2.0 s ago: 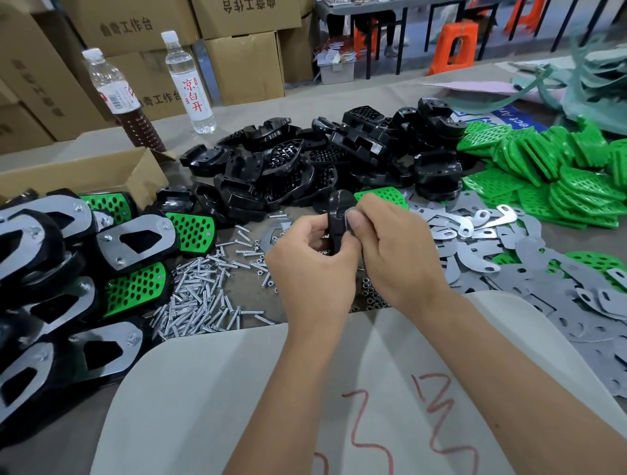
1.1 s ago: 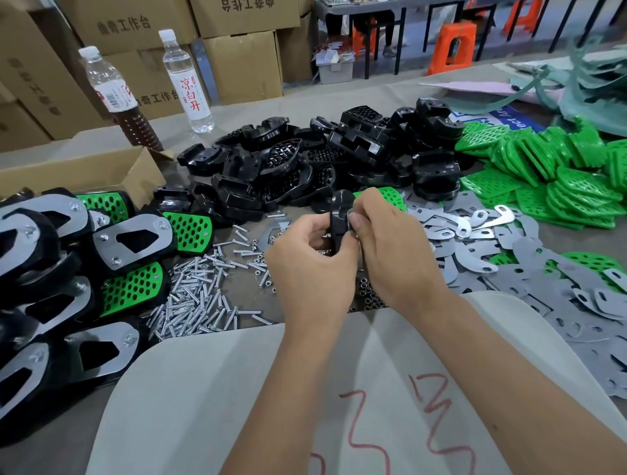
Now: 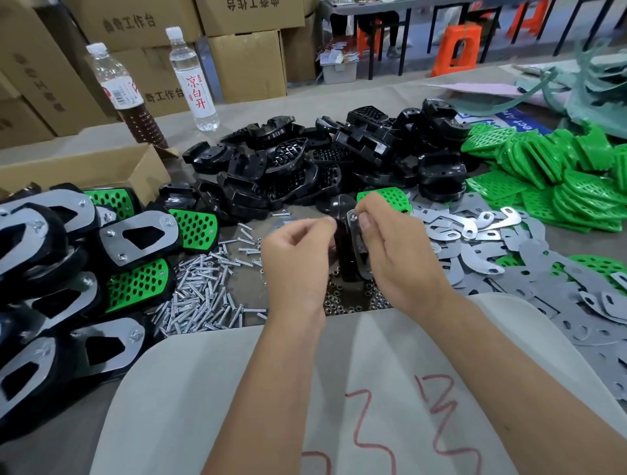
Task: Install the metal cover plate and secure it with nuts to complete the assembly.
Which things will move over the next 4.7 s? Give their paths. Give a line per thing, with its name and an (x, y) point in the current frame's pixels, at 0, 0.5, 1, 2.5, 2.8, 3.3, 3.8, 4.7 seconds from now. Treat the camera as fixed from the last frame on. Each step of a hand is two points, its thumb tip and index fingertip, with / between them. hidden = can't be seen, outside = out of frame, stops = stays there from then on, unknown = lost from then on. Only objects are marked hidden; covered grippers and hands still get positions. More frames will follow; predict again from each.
black pedal with metal cover plate and green pad: (353, 245) (335, 268) (336, 271) (323, 254) (325, 254) (331, 259) (352, 240) (330, 237)
left hand: (337, 224)/(344, 231) (322, 240)/(323, 251) (328, 256)/(329, 266) (327, 258)/(317, 255) (326, 255)/(327, 261) (323, 251)/(333, 261) (325, 235)/(331, 246) (314, 226)/(310, 217)
right hand: (365, 211)/(365, 231) (341, 234)/(331, 238) (329, 262)/(331, 265) (331, 257)/(342, 262) (338, 250)/(344, 259) (335, 243)/(359, 265) (356, 240)/(356, 208) (337, 230)/(358, 229)

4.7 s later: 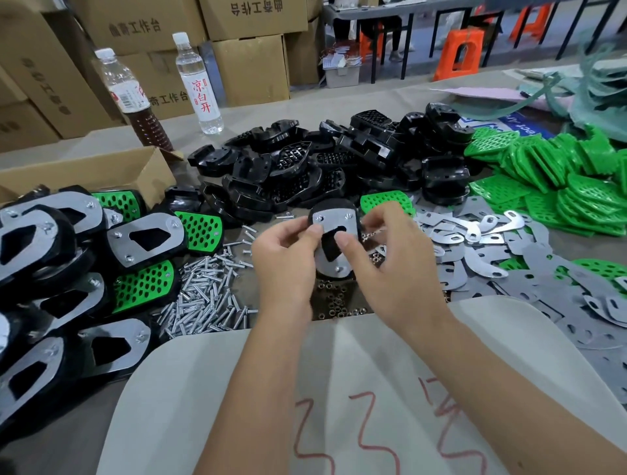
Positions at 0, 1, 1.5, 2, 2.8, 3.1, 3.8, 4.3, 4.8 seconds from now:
black pedal with metal cover plate and green pad: (334, 240) (318, 270) (311, 269) (334, 229) (360, 221) (346, 220) (351, 210) (345, 207) (345, 251)
left hand: (318, 229)/(314, 220) (318, 255)/(320, 239) (317, 251)/(322, 236) (338, 226)/(326, 200) (351, 201)/(335, 190) (309, 193)/(318, 193) (365, 219)/(351, 206) (354, 217)/(346, 208) (357, 238)/(342, 226)
right hand: (342, 233)/(363, 232) (326, 237)/(334, 240) (327, 231)/(341, 246) (353, 219)/(351, 218) (370, 202)/(366, 216) (365, 201)/(353, 204) (372, 204)/(362, 215) (362, 208)/(360, 211) (359, 211)/(362, 226)

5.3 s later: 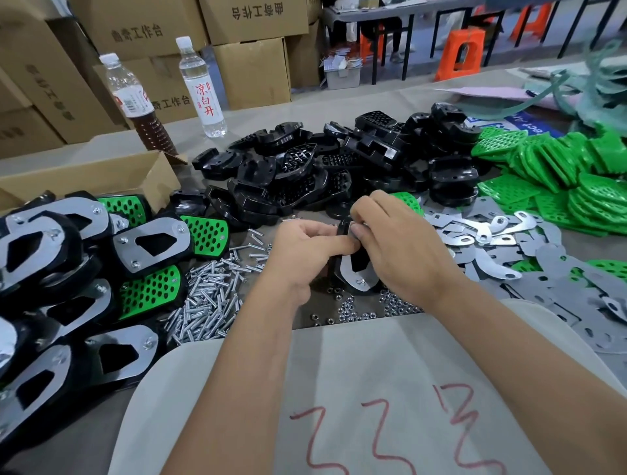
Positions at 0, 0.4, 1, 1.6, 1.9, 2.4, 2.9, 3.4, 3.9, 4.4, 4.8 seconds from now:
black pedal with metal cover plate and green pad: (356, 260) (352, 271) (349, 276) (347, 276) (348, 276) (347, 278) (347, 269) (361, 238) (349, 261) (349, 259) (280, 206)
left hand: (361, 248)/(353, 242) (353, 255)/(346, 245) (348, 261)/(345, 255) (349, 261)/(344, 254) (348, 261)/(345, 254) (349, 264)/(342, 252) (352, 258)/(344, 245) (371, 222)/(359, 221) (358, 248)/(349, 242) (358, 246)/(347, 238) (269, 211)/(276, 213)
right hand: (358, 222)/(363, 229) (348, 229)/(356, 233) (345, 233)/(356, 242) (342, 232)/(349, 236) (346, 235)/(354, 238) (351, 235)/(359, 246) (354, 218)/(362, 241) (381, 209)/(381, 216) (358, 220)/(363, 229) (360, 209)/(367, 224) (318, 288)/(332, 278)

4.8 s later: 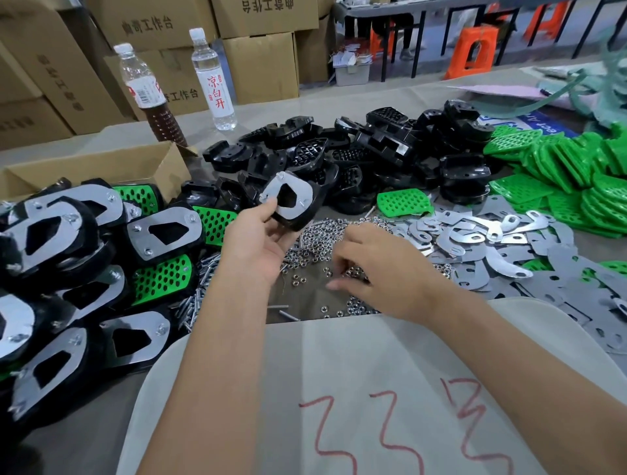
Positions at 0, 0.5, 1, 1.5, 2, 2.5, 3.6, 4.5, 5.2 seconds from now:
black pedal with metal cover plate and green pad: (291, 199) (309, 205) (327, 205) (337, 211) (339, 216) (344, 225) (339, 225) (337, 222) (336, 217)
small steel nut: hidden hidden (372, 212) (350, 232) (348, 234) hidden (346, 239) (345, 232) (351, 232)
left hand: (280, 204)/(287, 206) (319, 218)/(314, 210) (338, 225)/(310, 203) (347, 230)/(322, 204) (348, 239)/(327, 210) (347, 237)/(338, 225) (343, 242)/(340, 222) (348, 232)/(340, 222) (342, 226)/(335, 216)
right hand: (327, 281)/(341, 272) (364, 222)/(368, 236) (375, 213)/(373, 212) (353, 237)/(353, 229) (350, 237)/(354, 237) (367, 219)/(368, 216) (343, 246)/(346, 237) (348, 238)/(351, 232) (366, 209)/(361, 233)

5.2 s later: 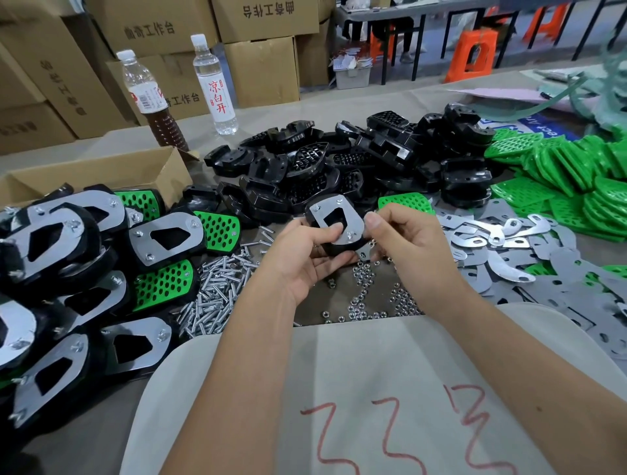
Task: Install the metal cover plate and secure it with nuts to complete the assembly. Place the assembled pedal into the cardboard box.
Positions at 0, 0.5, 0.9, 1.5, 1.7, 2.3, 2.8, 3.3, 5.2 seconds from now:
black pedal with metal cover plate and green pad: (337, 221) (333, 220) (331, 217) (335, 232) (336, 230) (334, 219) (336, 218) (339, 216) (92, 197)
left hand: (344, 231)/(336, 220) (342, 230)/(334, 221) (344, 226)/(332, 221) (339, 236)/(335, 229) (340, 236)/(335, 230) (344, 227)/(333, 224) (345, 227)/(336, 219) (351, 223)/(338, 217) (172, 167)/(169, 164)
right hand: (367, 214)/(363, 238) (382, 203)/(402, 253) (352, 237)/(357, 239) (358, 240)/(366, 247) (357, 240)/(368, 252) (361, 230)/(373, 238) (360, 232)/(372, 243) (372, 231)/(378, 238) (217, 153)/(204, 156)

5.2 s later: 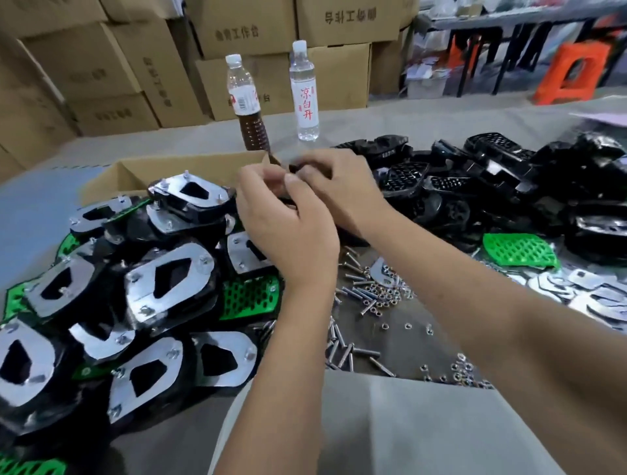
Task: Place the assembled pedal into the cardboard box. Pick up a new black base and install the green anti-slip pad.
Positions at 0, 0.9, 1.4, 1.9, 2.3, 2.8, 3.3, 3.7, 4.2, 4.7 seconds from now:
black perforated pedal base: hidden (391, 179) (402, 260) (407, 269) (407, 269) (417, 222) (409, 239) stops
black perforated pedal base: hidden hidden hidden hidden (446, 165) (509, 116) (557, 287) (558, 278) (562, 277) (444, 287)
green anti-slip pad: hidden hidden hidden hidden hidden hidden hidden outside outside (478, 258)
left hand: (284, 182)/(282, 179) (328, 169)/(336, 177) (378, 204)/(382, 209) (393, 182)/(395, 180) (349, 187)/(347, 180) (397, 244)/(421, 199) (554, 271)/(542, 272) (515, 253)/(532, 266) (521, 253)/(530, 261) (422, 246)/(448, 259)
right hand: (318, 167)/(303, 168) (406, 183)/(387, 167) (452, 253)/(405, 247) (442, 193)/(438, 169) (454, 213)/(441, 174) (477, 138)/(501, 112) (614, 236)/(620, 229) outside outside (506, 270)/(504, 254)

